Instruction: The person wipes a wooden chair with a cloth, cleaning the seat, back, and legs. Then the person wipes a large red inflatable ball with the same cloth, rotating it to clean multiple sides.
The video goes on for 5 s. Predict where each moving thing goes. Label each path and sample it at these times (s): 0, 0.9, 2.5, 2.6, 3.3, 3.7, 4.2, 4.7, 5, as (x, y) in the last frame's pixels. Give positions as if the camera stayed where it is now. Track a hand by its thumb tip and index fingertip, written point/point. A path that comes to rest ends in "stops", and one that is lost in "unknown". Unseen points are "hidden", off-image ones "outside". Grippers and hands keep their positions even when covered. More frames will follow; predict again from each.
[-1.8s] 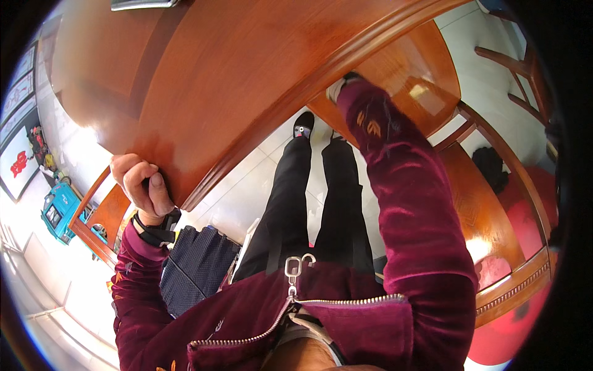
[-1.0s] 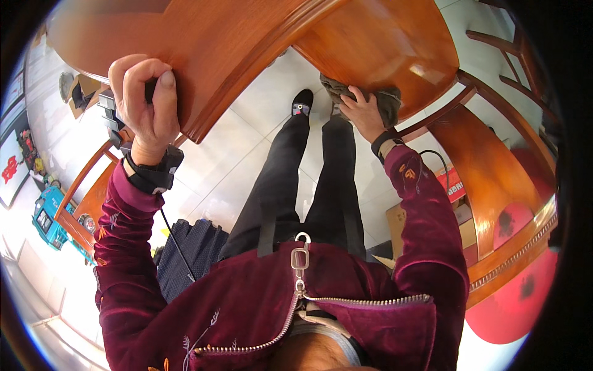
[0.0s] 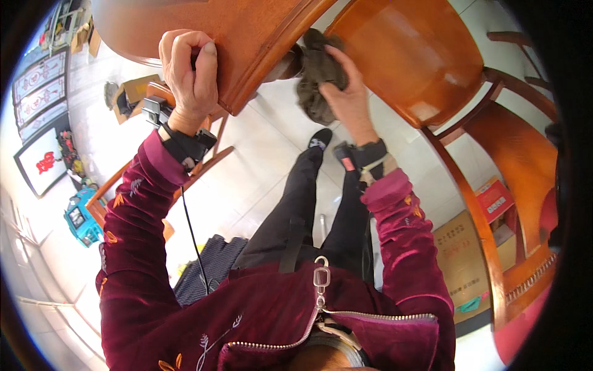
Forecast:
dark olive-green cloth: (320, 76) (291, 100) (307, 67) (307, 69) (303, 111) (367, 52) (352, 49) (401, 92) (330, 122)
left hand: (208, 45)/(209, 43) (198, 45)/(199, 45) (188, 51)/(191, 50) (188, 51)/(189, 50) (195, 48)/(198, 46) (209, 50)/(209, 49) (204, 62)/(205, 54) (201, 57)/(204, 53) (206, 48)/(209, 45)
right hand: (327, 85)/(329, 55) (294, 108)/(308, 80) (306, 62)/(310, 43) (305, 67)/(309, 47) (285, 113)/(285, 95) (379, 64)/(395, 41) (362, 85)/(359, 62) (409, 110)/(429, 100) (332, 117)/(341, 104)

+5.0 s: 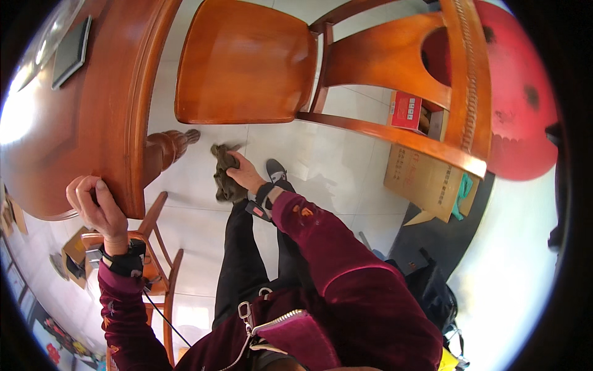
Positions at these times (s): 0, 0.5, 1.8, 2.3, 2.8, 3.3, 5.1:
dark olive-green cloth: (227, 173) (395, 175) (321, 93) (360, 15) (390, 5) (370, 38) (291, 58)
left hand: (96, 183)/(97, 180) (128, 151)/(119, 134) (466, 150)/(449, 99) (467, 156)/(456, 113) (454, 168)/(440, 116) (451, 145)/(453, 91) (359, 175)/(358, 150)
right hand: (225, 169)/(225, 153) (405, 175)/(404, 155) (314, 103)/(317, 83) (356, 19)/(362, 6) (382, 15)/outside (374, 31)/(372, 13) (293, 55)/(294, 41)

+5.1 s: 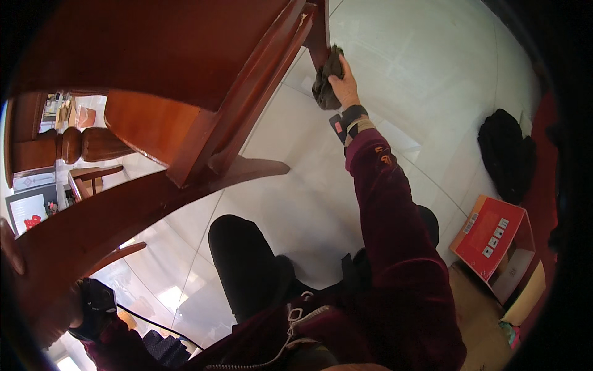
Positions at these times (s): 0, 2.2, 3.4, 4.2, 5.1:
dark olive-green cloth: (327, 80) (258, 177) (216, 198) (182, 223) (265, 157)
right hand: (330, 75)/(338, 54) (255, 177)/(271, 149) (203, 188)/(195, 163) (175, 269)/(151, 178) (40, 262)/(9, 209)

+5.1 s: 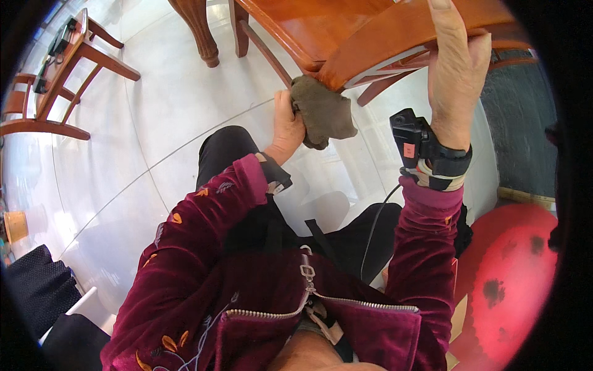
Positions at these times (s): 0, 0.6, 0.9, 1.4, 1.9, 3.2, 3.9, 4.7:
dark olive-green cloth: (322, 111) (311, 125) (306, 121) (275, 48) (297, 104) (282, 55) (270, 34) (276, 51)
left hand: (304, 107)/(300, 95) (299, 101)/(309, 103) (298, 101)/(296, 103) (276, 54)/(270, 38) (299, 94)/(306, 79) (288, 60)/(264, 40) (260, 24)/(249, 16) (268, 40)/(261, 30)
right hand: outside (445, 4)/outside (444, 5)/outside (448, 7)/outside (455, 10)/outside (455, 6)/outside (470, 20)/(472, 5) (457, 6)/outside

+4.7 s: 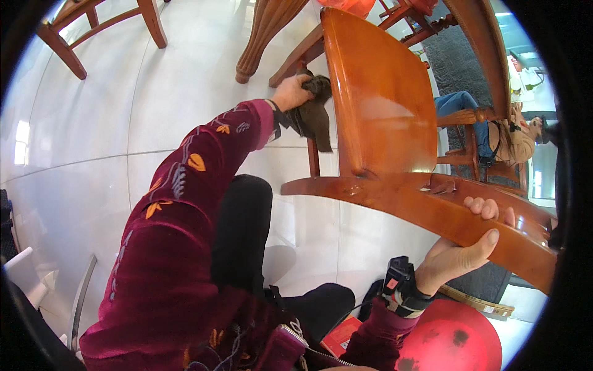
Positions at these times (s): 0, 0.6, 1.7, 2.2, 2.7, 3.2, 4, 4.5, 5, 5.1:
dark olive-green cloth: (311, 108) (312, 169) (338, 253) (363, 247) (427, 240) (440, 271) (417, 230) (422, 225) (392, 209) (393, 184)
left hand: (312, 94)/(310, 79) (312, 166)/(318, 152) (332, 243)/(354, 219) (355, 249)/(380, 206) (381, 197)/(389, 156) (393, 203)/(410, 170) (374, 278)/(389, 232) (336, 351)/(339, 332) (300, 364)/(283, 349) (297, 368)/(269, 351)
right hand: (497, 231)/(506, 206) (496, 226)/(504, 198) (372, 255)/(350, 224) (382, 245)/(372, 220) (458, 245)/(451, 226) (466, 272)/(459, 262) (437, 230)/(431, 220) (428, 228)/(432, 209) (388, 199)/(396, 187) (393, 173)/(407, 161)

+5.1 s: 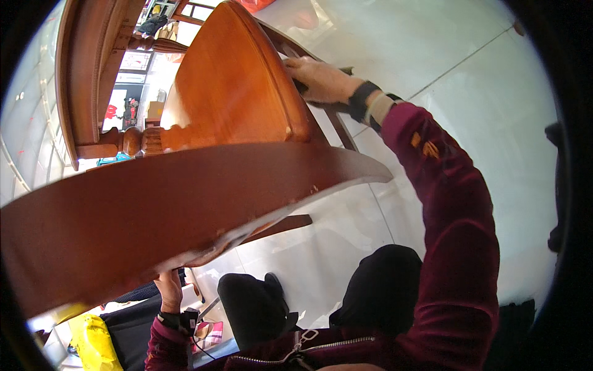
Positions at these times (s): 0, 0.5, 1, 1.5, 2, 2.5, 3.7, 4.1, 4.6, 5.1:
dark olive-green cloth: (320, 91) (289, 61) (337, 126) (283, 50) (311, 41) (326, 83) (284, 32) (275, 17) (382, 71) (312, 79)
right hand: (298, 91)/(278, 73) (287, 71)/(271, 50) (339, 124)/(322, 101) (281, 57)/(272, 40) (308, 25)/(300, 21) (326, 90)/(317, 68) (283, 30)/(268, 30) (258, 22)/(258, 19) (378, 61)/(365, 52) (310, 86)/(298, 69)

